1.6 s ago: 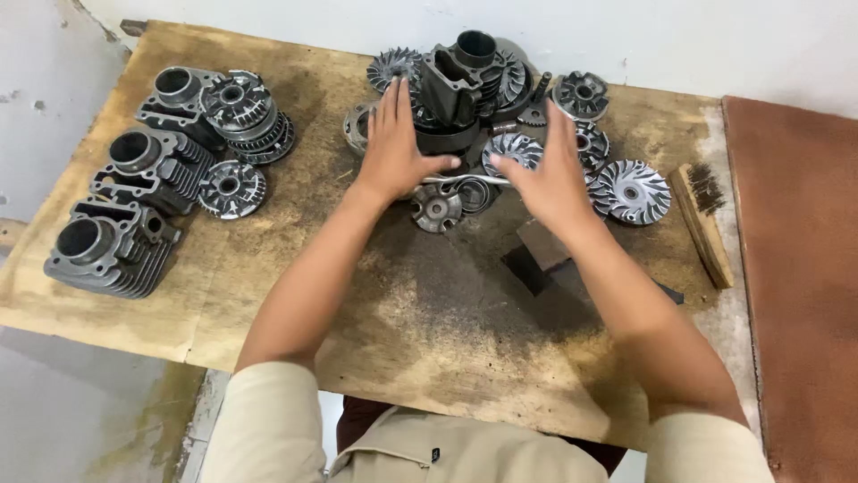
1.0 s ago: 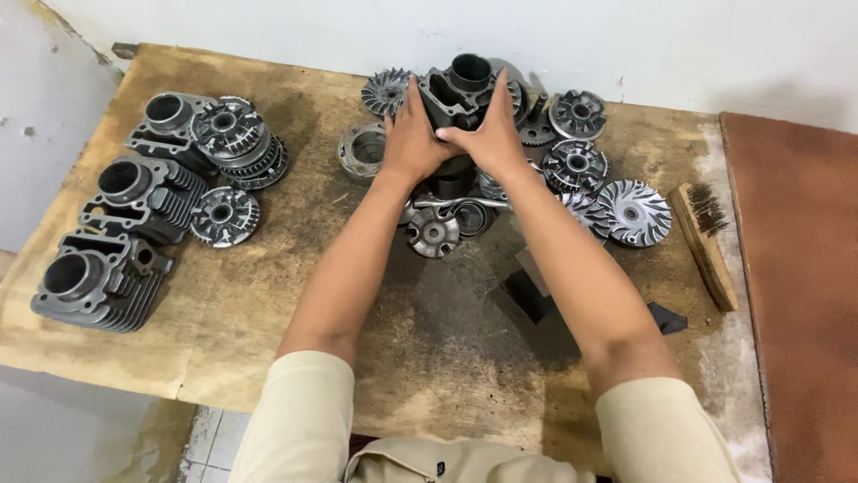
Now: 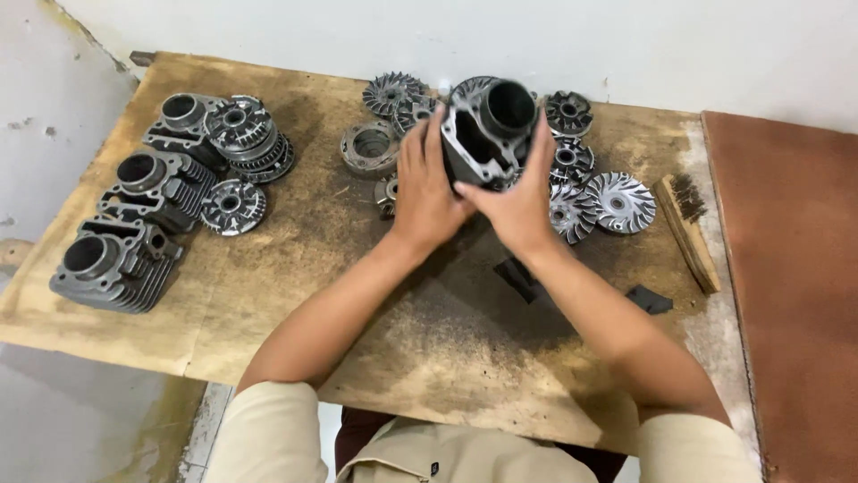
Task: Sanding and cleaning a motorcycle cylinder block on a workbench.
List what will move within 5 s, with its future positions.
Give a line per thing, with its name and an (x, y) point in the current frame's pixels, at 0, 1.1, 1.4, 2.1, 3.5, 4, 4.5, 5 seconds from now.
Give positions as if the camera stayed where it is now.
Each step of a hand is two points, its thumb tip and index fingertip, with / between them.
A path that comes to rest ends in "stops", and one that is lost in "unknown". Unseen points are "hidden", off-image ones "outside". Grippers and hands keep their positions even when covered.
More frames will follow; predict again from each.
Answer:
dark finned motorcycle cylinder block: (489, 131) (478, 272) (448, 246) (450, 251) (457, 271) (459, 274) (465, 271) (482, 292)
curled sandpaper strip, black with brown backing: (516, 276) (516, 276) (516, 276) (555, 256) (609, 285) (629, 284) (625, 271) (622, 264)
left hand: (481, 181)/(442, 106) (432, 255)/(451, 241) (401, 231)/(443, 230) (400, 233)/(445, 240) (410, 246)/(451, 258) (412, 245)/(452, 261) (419, 244)/(457, 239) (449, 293)/(457, 245)
right hand: (450, 187)/(536, 105) (477, 331)/(531, 239) (495, 305)/(515, 267) (536, 281)/(536, 269) (518, 292)/(509, 272) (532, 287)/(522, 267) (544, 280)/(541, 256) (538, 291)/(527, 268)

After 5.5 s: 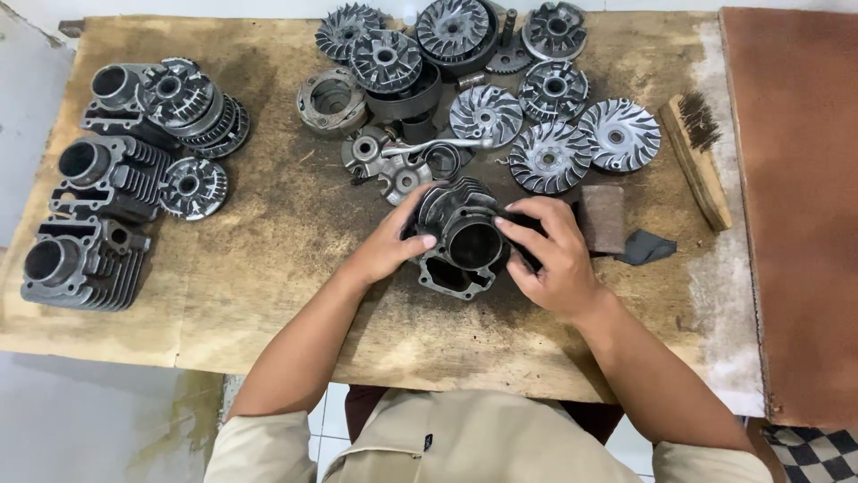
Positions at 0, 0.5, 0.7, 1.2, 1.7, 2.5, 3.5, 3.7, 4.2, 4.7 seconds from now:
curled sandpaper strip, black with brown backing: (585, 220) (597, 229) (586, 226) (568, 223) (568, 227) (562, 238) (583, 253) (593, 258) (579, 247) (555, 225)
left hand: (445, 247)/(440, 182) (453, 287)/(437, 190) (451, 286)/(436, 191) (456, 284)/(444, 191) (456, 285)/(444, 191) (456, 287)/(444, 195) (459, 288)/(445, 194) (459, 287)/(443, 193) (454, 289)/(442, 198) (450, 288)/(440, 196)
right hand: (516, 243)/(496, 222) (518, 248)/(500, 234) (515, 251)/(495, 239) (504, 255)/(483, 246) (507, 265)/(485, 249) (495, 274)/(469, 258) (493, 273)/(469, 249) (504, 276)/(483, 250) (497, 285)/(468, 261) (486, 280)/(463, 255)

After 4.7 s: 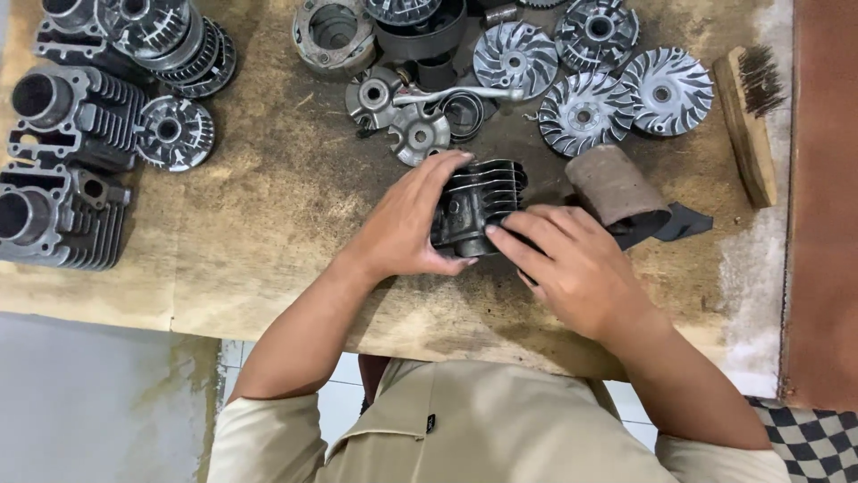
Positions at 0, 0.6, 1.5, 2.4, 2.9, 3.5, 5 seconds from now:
dark finned motorcycle cylinder block: (476, 207) (478, 208) (481, 209) (479, 208) (478, 207) (478, 203) (495, 209)
curled sandpaper strip, black with brown backing: (603, 201) (633, 214) (604, 248) (605, 243) (603, 230) (608, 220) (599, 235)
left hand: (468, 261)/(465, 156) (465, 262)/(466, 156) (467, 261)/(470, 157) (470, 258)/(470, 155) (470, 259)/(470, 155) (468, 255)/(466, 153) (488, 277)/(490, 156)
right hand: (515, 260)/(491, 229) (552, 258)/(525, 225) (510, 272)/(492, 240) (518, 261)/(504, 229) (524, 257)/(501, 227) (520, 257)/(499, 219) (534, 265)/(513, 228)

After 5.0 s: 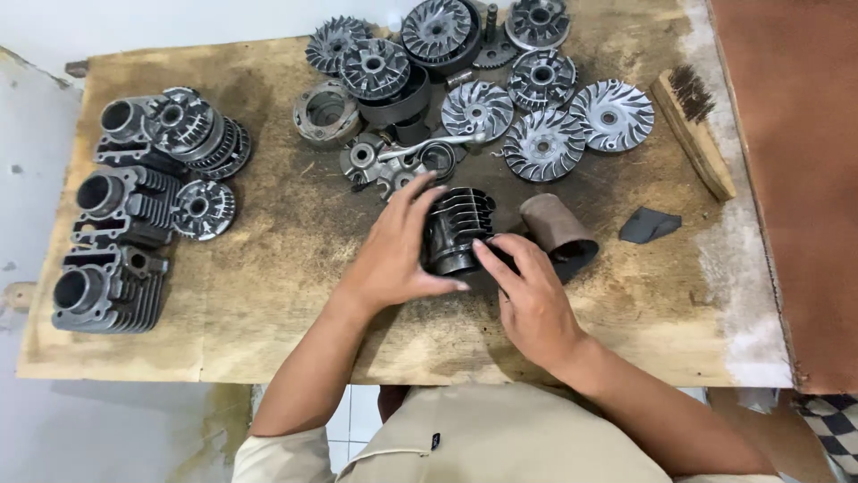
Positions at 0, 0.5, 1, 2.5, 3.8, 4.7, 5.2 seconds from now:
dark finned motorcycle cylinder block: (457, 229) (458, 232) (448, 237) (452, 255) (445, 233) stops
curled sandpaper strip, black with brown backing: (550, 239) (561, 211) (563, 226) (516, 224) (539, 224) (552, 212) (557, 211)
left hand: (462, 291)/(444, 186) (462, 266)/(429, 182) (461, 272)/(415, 199) (456, 302)/(424, 220) (459, 277)/(426, 193) (454, 273)/(430, 189) (454, 275)/(430, 187)
right hand: (502, 275)/(472, 242) (513, 269)/(475, 243) (508, 281)/(474, 248) (489, 303)/(470, 294) (487, 271)/(468, 251) (498, 248)/(481, 223) (504, 254)/(479, 223)

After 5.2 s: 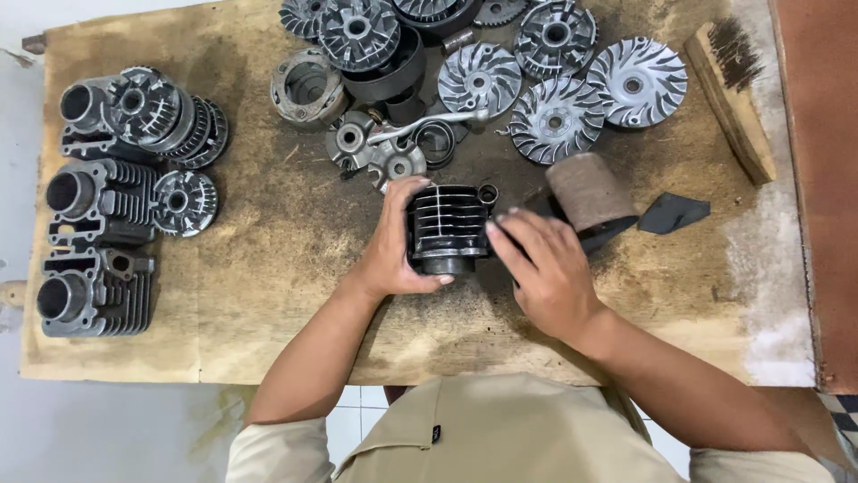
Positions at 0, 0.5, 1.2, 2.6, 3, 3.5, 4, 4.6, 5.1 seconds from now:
dark finned motorcycle cylinder block: (449, 228) (450, 227) (451, 228) (451, 233) (444, 244) (446, 242) (443, 248) (448, 247) (441, 249)
curled sandpaper strip, black with brown backing: (576, 207) (581, 202) (564, 224) (599, 169) (568, 168) (552, 168) (528, 188) (579, 142) (530, 186)
left hand: (458, 279)/(429, 181) (459, 280)/(429, 179) (462, 281)/(430, 180) (453, 283)/(436, 185) (461, 306)/(435, 186) (456, 291)/(432, 190) (454, 295)/(439, 195) stops
right hand: (514, 256)/(486, 223) (512, 240)/(487, 208) (506, 264)/(481, 227) (553, 226)/(509, 192) (510, 240)/(487, 231) (520, 242)/(493, 240) (521, 255)/(494, 258) (561, 203)/(520, 207) (529, 249)/(489, 246)

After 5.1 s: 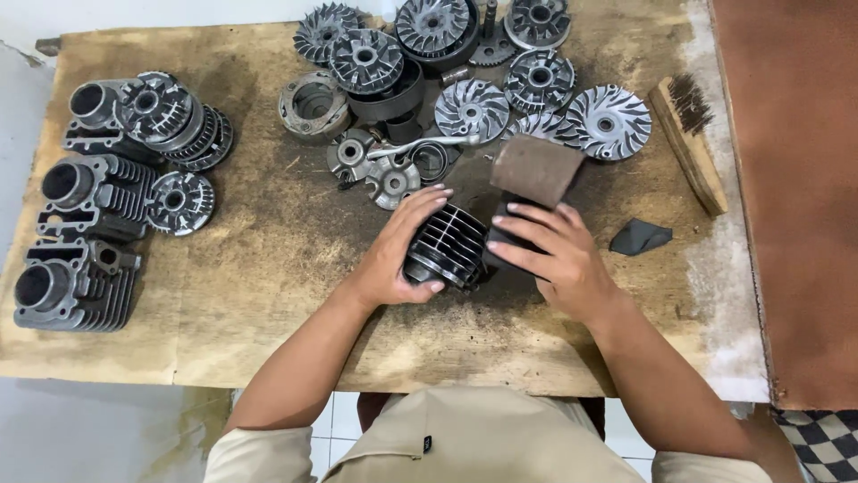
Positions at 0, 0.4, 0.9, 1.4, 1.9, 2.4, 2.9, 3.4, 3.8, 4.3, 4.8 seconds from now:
dark finned motorcycle cylinder block: (446, 248) (449, 248) (443, 241) (451, 234) (441, 240) stops
curled sandpaper strip, black with brown backing: (531, 195) (535, 200) (571, 220) (579, 241) (582, 229) (560, 189) (555, 181) (562, 176) (575, 174) (562, 175) (544, 194)
left hand: (451, 290)/(448, 198) (447, 287)/(445, 200) (428, 278)/(430, 191) (435, 240)/(435, 178) (402, 225)/(426, 179) (392, 242)/(419, 175) (411, 249)/(423, 176) (417, 253)/(423, 176) (413, 251)/(424, 175) stops
right hand: (528, 250)/(491, 249) (520, 246)/(492, 239) (521, 259)/(500, 225) (524, 255)/(513, 223) (522, 244)/(494, 229) (508, 223)/(462, 211) (496, 228)/(466, 214) (496, 228)/(473, 214) (512, 211)/(489, 199) (507, 223)/(480, 219) (493, 253)/(474, 246)

